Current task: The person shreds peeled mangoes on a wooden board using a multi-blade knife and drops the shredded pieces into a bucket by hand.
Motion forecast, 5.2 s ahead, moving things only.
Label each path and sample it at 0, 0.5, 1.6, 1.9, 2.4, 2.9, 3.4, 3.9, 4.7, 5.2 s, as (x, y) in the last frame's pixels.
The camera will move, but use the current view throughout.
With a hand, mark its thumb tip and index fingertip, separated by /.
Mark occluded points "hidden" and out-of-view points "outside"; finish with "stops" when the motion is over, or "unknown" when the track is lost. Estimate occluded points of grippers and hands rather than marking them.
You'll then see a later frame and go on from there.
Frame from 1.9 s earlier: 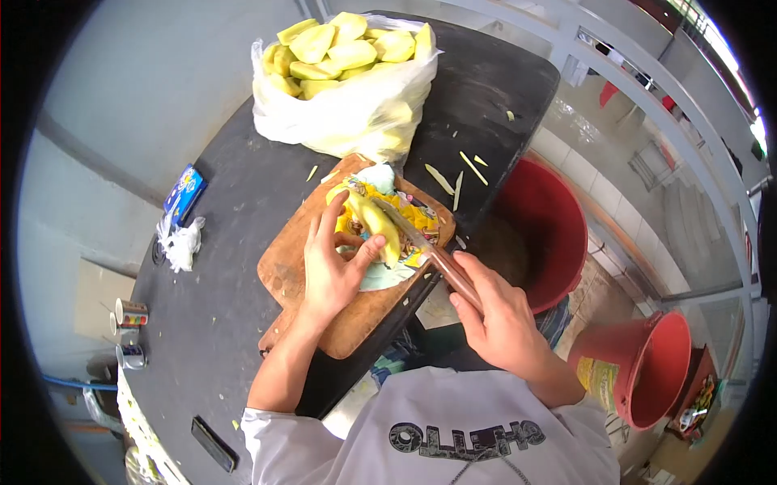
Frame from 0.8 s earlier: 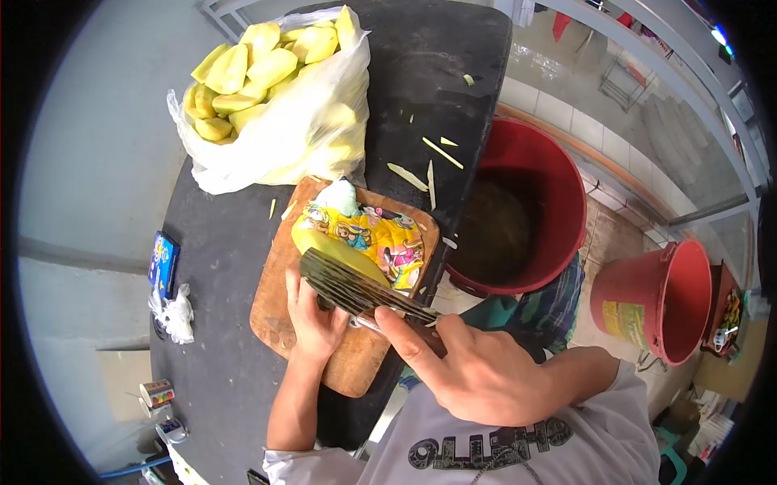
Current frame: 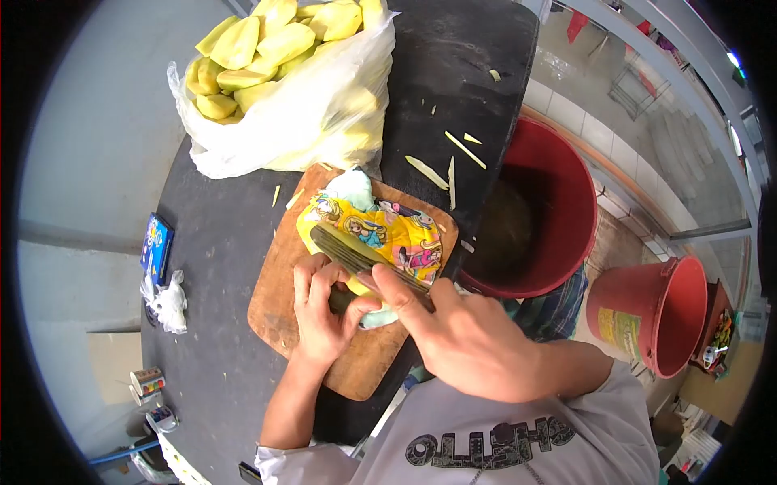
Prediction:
multi-blade knife with wooden handle: (374, 269) (355, 277) (352, 272) (354, 292) (338, 269) (340, 302) (330, 277) (341, 270) (340, 304) (333, 277)
peeled mango piece: (352, 257) (350, 263) (354, 264) (351, 265) (344, 264) (354, 273) (346, 268) (351, 277) stops
left hand: (384, 302)/(342, 272) (363, 291)/(344, 272) (367, 291)/(346, 267) (366, 291)/(346, 269) (365, 288)/(341, 266) (368, 290)/(344, 274) (367, 293)/(342, 270) (358, 291)/(339, 272) stops
right hand: (423, 330)/(387, 265) (423, 340)/(390, 273) (415, 326)/(385, 259) (430, 354)/(398, 286) (387, 304)/(360, 253) (412, 348)/(378, 280) (384, 314)/(357, 264) (391, 290)/(360, 238) (410, 342)/(390, 292) (387, 312)/(373, 271)

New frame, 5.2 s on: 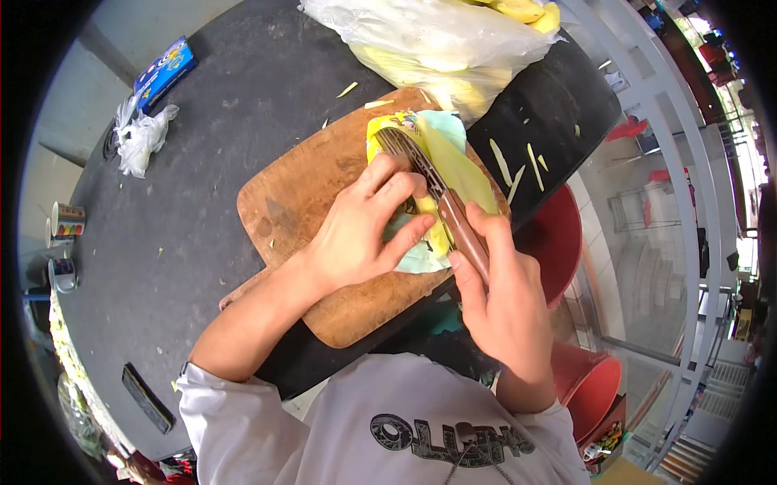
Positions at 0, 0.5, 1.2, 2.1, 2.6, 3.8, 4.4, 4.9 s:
multi-blade knife with wooden handle: (437, 196) (468, 211) (467, 211) (440, 194) (489, 162) (536, 126) stops
peeled mango piece: (431, 211) (431, 216) (430, 221) (435, 218) (430, 195) (448, 190) (427, 189) (440, 193)
left hand: (425, 224)/(422, 197) (425, 222)/(424, 196) (423, 219)/(421, 195) (423, 215)/(416, 198) (428, 212)/(418, 191) (401, 227)/(412, 168) (415, 262)/(412, 160) (427, 251)/(426, 161)
right hand: (463, 261)/(474, 214) (495, 283)/(516, 227) (489, 288)/(509, 229) (462, 251)/(476, 207) (523, 227)/(540, 181) (480, 204)/(490, 172) (444, 213)/(448, 170) (473, 196)/(477, 168)

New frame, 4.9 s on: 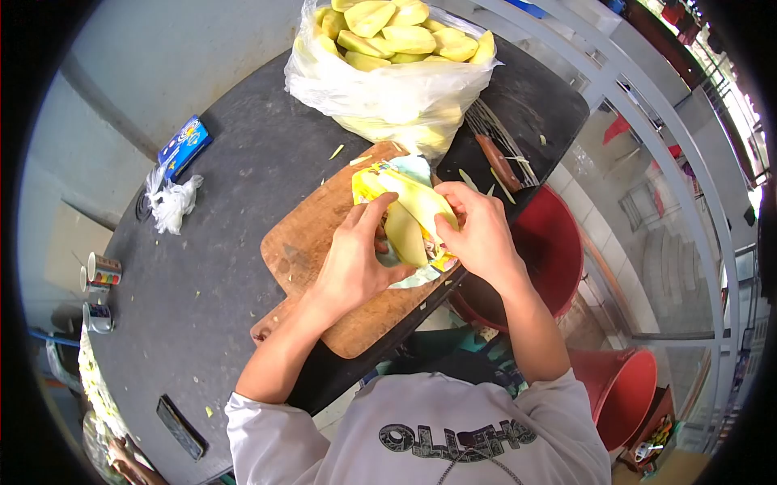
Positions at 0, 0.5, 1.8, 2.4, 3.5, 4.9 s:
peeled mango piece: (410, 218) (421, 212) (429, 224) (428, 225) (438, 215) (414, 224)
left hand: (409, 266)/(393, 196) (420, 240)/(423, 199) (451, 262)/(425, 206) (452, 260)/(433, 213) (458, 243)/(451, 197) (443, 252)/(424, 185)
right hand: (439, 216)/(437, 193) (440, 228)/(433, 204) (478, 280)/(477, 281) (483, 302)/(484, 302) (464, 291)/(465, 289) (428, 216)/(432, 222)

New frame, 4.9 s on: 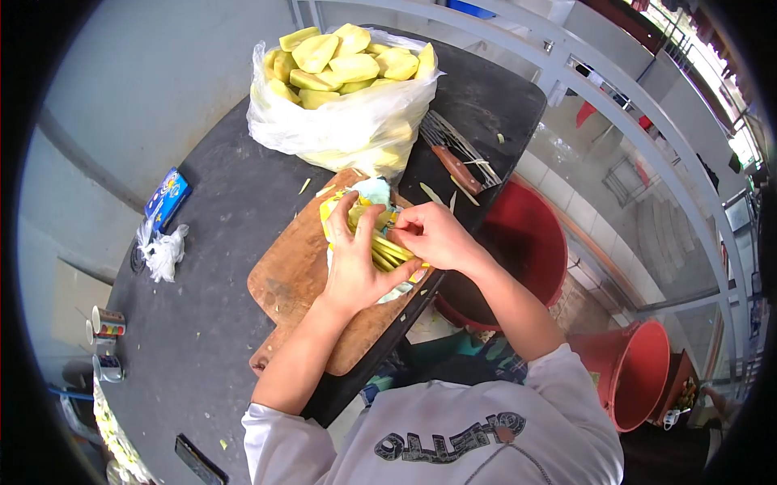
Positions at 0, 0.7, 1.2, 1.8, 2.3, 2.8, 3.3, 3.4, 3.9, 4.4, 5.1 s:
multi-blade knife with wooden handle: (458, 154) (458, 154) (457, 149) (482, 185) (477, 204) (462, 215) (418, 217) (413, 215) (393, 215) (365, 213) (384, 218)
peeled mango piece: (379, 242) (403, 241) (395, 242) (381, 234) (384, 241) (384, 249) (381, 246) (379, 245) (372, 241) (358, 229) (358, 229)
left hand: (411, 264)/(380, 206) (432, 266)/(410, 212) (413, 258)/(410, 215) (403, 267)/(392, 201) (398, 273)/(389, 216) (401, 276)/(399, 228) (388, 273)/(375, 221) (375, 281)/(363, 239) (378, 278)/(383, 253) (381, 274)/(378, 255) (385, 273)/(377, 255)
right hand: (391, 233)/(397, 238) (479, 177)/(479, 164) (468, 177)/(472, 150) (512, 210)/(520, 174) (509, 232)/(516, 198) (497, 243)/(502, 209) (452, 246)/(450, 216) (451, 247)/(450, 219) (414, 226)/(414, 210) (404, 227)/(393, 209) (411, 229)/(401, 213)

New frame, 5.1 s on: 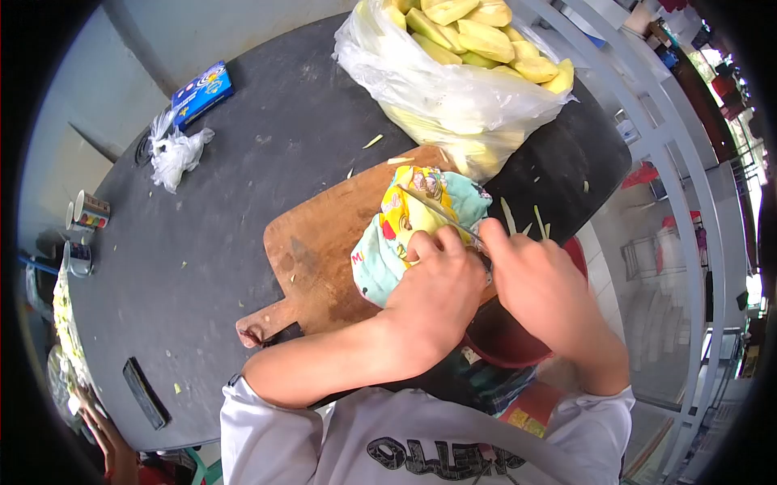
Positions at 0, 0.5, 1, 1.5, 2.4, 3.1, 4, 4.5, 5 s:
multi-blade knife with wooden handle: (464, 228) (463, 229) (464, 234) (467, 239) (468, 247) (469, 259) (466, 263) stops
peeled mango piece: (431, 228) (431, 225) (432, 220) (433, 222) (437, 221) (439, 226) (440, 228) (439, 233) (443, 242)
left hand: (442, 292)/(441, 268) (447, 285)/(440, 268) (444, 292)/(439, 275) (444, 289)/(442, 265) (435, 299)/(437, 277) (434, 303)/(437, 281) stops
right hand: (496, 261)/(493, 238) (506, 268)/(504, 248) (509, 266)/(502, 249) (501, 271)/(495, 246) (503, 292)/(500, 263) (503, 297)/(502, 266) (498, 299)/(498, 267) (500, 306)/(497, 275) (489, 307)/(493, 279)

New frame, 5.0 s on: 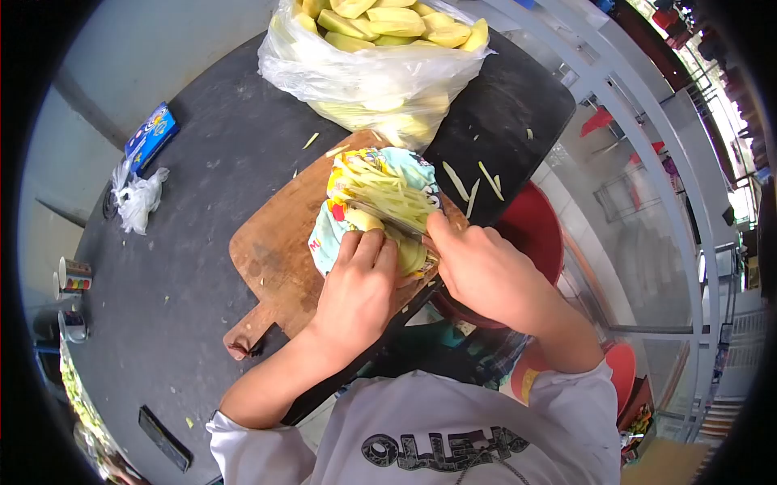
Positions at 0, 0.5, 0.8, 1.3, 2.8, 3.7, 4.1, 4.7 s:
multi-blade knife with wooden handle: (409, 229) (408, 240) (414, 241) (403, 236) (401, 237) (405, 250) (408, 256) (396, 242)
right hand: (447, 262)/(444, 235) (457, 275)/(455, 250) (466, 275)/(466, 252) (448, 272)/(449, 250) (447, 268)/(449, 249) (456, 281)/(456, 257) (454, 288)/(455, 271) (438, 273)/(443, 257)

